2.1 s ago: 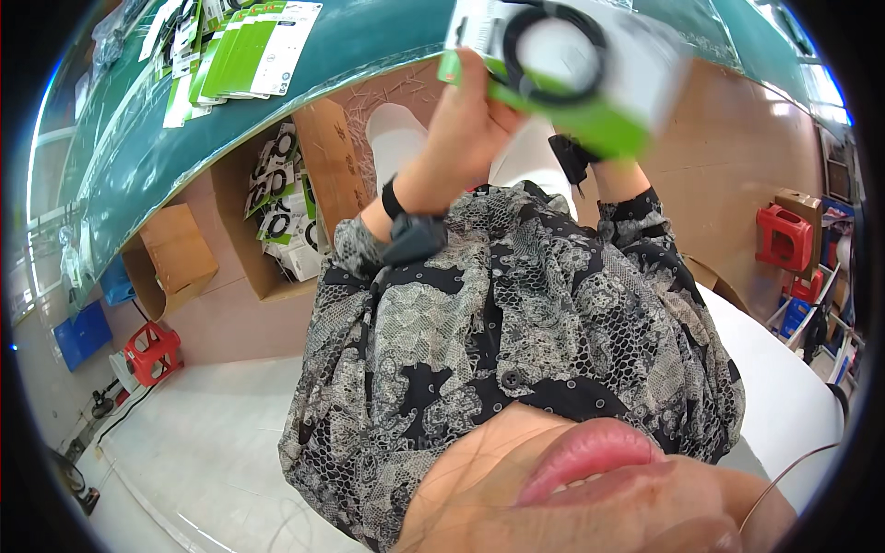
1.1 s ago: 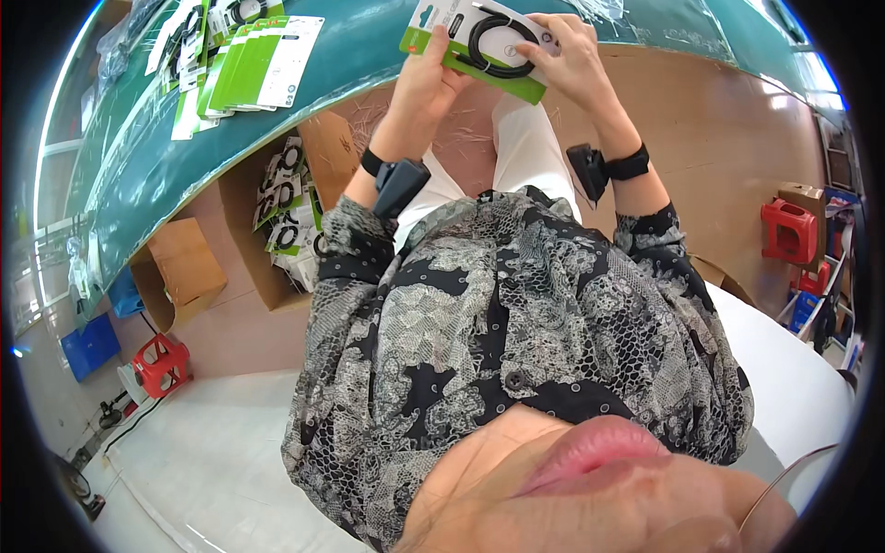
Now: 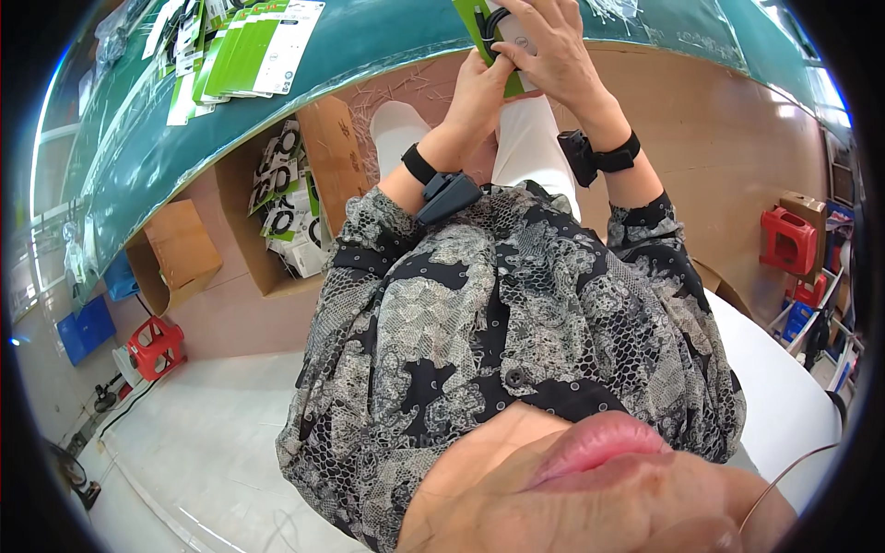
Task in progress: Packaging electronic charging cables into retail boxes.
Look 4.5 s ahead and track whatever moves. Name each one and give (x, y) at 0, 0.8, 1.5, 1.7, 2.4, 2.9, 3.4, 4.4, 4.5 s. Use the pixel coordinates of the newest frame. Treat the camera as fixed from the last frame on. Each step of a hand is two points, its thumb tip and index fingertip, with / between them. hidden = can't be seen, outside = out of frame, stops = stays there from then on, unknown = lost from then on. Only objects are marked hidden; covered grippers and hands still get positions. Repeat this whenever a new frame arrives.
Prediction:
green and white retail card with coiled black cable: (498, 30) (470, 27) (490, 20) (482, 15) (501, 18) (495, 25) (471, 21) (459, 13) (459, 9)
left hand: (513, 53)/(519, 43) (488, 55)/(488, 40) (502, 50)/(501, 35) (497, 47)/(495, 30) (506, 46)/(505, 27) (498, 50)/(503, 34) (479, 49)/(483, 37) (458, 37)/(472, 25) (453, 33)/(471, 22)
right hand: (515, 37)/outside outside outside outside outside (500, 11)/outside outside outside outside

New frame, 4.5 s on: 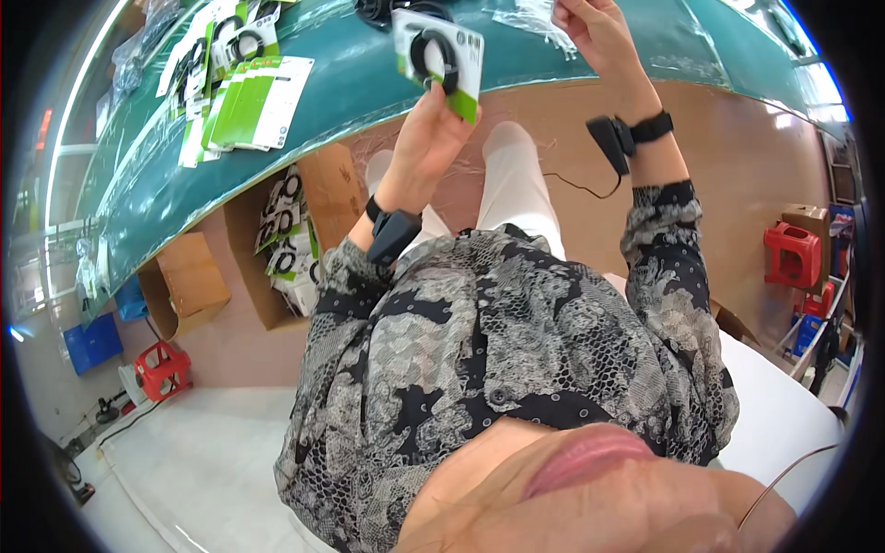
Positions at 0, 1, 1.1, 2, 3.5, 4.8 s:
green and white retail card with coiled black cable: (438, 61) (417, 73) (419, 72) (421, 75) (469, 61) (539, 132)
white zip tie: hidden (481, 59) (480, 60) (484, 39) (490, 84) (498, 35)
left hand: (433, 85)/(450, 73) (423, 77)/(434, 76) (423, 79)/(434, 78) (421, 83)/(435, 84) (455, 83)/(462, 61) (500, 125)/(491, 91)
right hand: outside (472, 91)/(470, 85) (471, 90)/(468, 85) (470, 91)/(468, 84) (511, 83)/(506, 77) (517, 114)/(513, 84)

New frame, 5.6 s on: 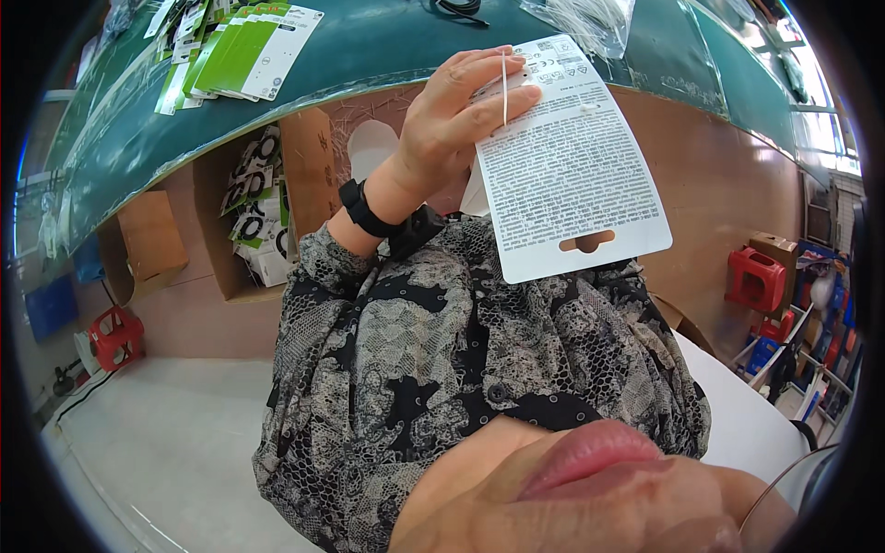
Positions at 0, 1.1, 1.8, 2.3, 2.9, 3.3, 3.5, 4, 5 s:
green and white retail card with coiled black cable: (564, 155) (467, 31) (461, 32) (454, 30) (456, 26) (457, 23) (458, 22) (460, 23) (474, 24)
white zip tie: hidden (525, 85) (506, 57) (499, 47) (489, 51) stops
left hand: (524, 127)/(537, 95) (485, 69)/(479, 50) (471, 57)/(465, 38) (466, 54)/(460, 35) (473, 57)/(465, 43) (478, 64)/(465, 44) (479, 63)/(466, 44) (477, 60)/(469, 47) (484, 70)/(474, 55)
right hand: (534, 101)/(535, 73) (546, 78)/(554, 74) (516, 63)/(521, 57) (510, 60)/(518, 54) (504, 62)/(510, 61) stops

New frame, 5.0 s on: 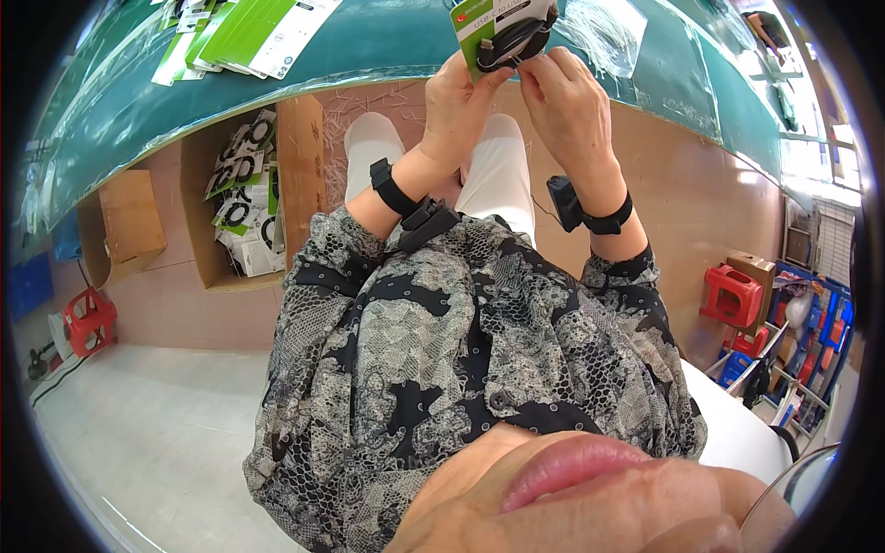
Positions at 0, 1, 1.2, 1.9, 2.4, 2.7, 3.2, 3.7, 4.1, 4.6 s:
green and white retail card with coiled black cable: (503, 28) (497, 50) (495, 50) (496, 52) (490, 50) (484, 51) (547, 141) (488, 68) (471, 35) (559, 139)
white zip tie: (516, 61) (524, 82) (521, 81) (522, 86) (517, 87) (522, 94) (513, 67) (501, 38) (514, 67) (537, 43)
left hand: (506, 74)/(498, 59) (490, 75)/(497, 52) (489, 76)/(496, 55) (495, 80)/(498, 60) (495, 83)/(497, 66) (499, 94)/(498, 73) (508, 112)/(527, 90) (493, 101)/(497, 82) (493, 77)/(496, 64) (519, 116)/(532, 92)
right hand: (527, 74)/(533, 74) (525, 80)/(529, 50) (522, 84)/(527, 48) (520, 90)/(524, 67) (520, 86)/(523, 62) (530, 76)/(530, 51) (547, 106)/(534, 80) (504, 83)/(532, 66) (515, 78)/(533, 72) (542, 115)/(556, 85)

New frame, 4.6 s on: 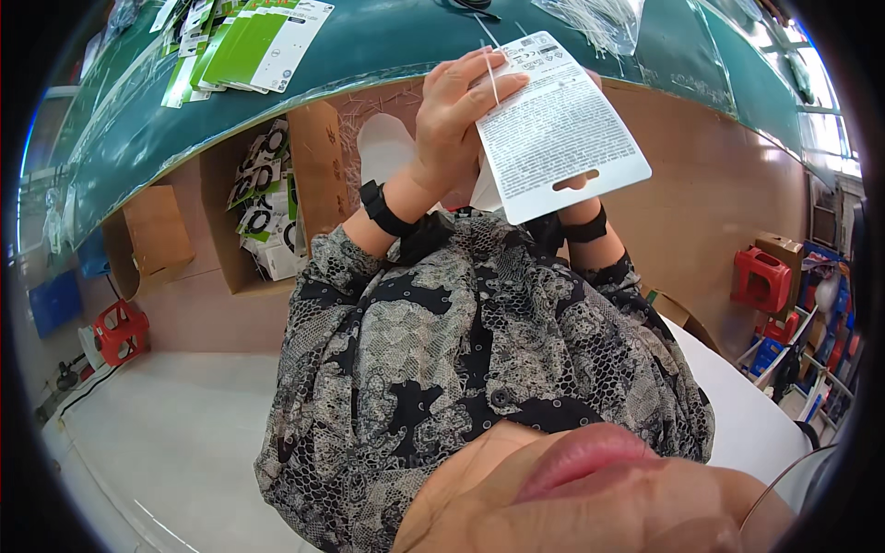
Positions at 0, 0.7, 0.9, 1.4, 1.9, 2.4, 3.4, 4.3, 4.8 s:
green and white retail card with coiled black cable: (556, 127) (563, 140) (567, 133) (438, 32) (563, 149) (568, 139) (567, 145) (539, 126) (469, 26)
white zip tie: (521, 30) (500, 36) (491, 36) (497, 62) (533, 43) hidden hidden (518, 30) (522, 66)
left hand: (512, 108)/(520, 81) (523, 123)/(533, 91) (522, 116)/(536, 89) (470, 63)/(469, 60) (537, 133)/(541, 95) (528, 120)/(540, 89) (531, 131)/(539, 94) (506, 116)/(510, 81) (484, 59)/(474, 38)
right hand: (535, 104)/(548, 70) (521, 116)/(548, 80) (518, 114)/(547, 83) (512, 99)/(519, 76) (535, 99)/(539, 78) (531, 100)/(532, 79) (529, 100)/(529, 79) (528, 97)/(526, 75) (529, 79)/(530, 65)

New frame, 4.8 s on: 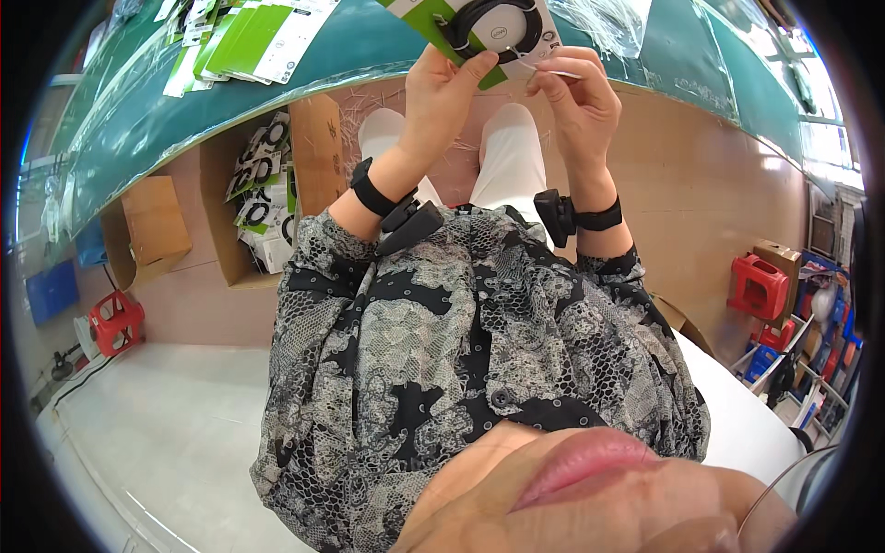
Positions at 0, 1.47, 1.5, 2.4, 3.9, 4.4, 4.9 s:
white zip tie: (530, 65) (499, 43) (500, 43) (502, 47) (500, 48) (499, 51) (501, 30)
right hand: (536, 78)/(538, 64) (511, 54)/(516, 50) (511, 54)/(516, 50) (515, 54)/(521, 52) stops

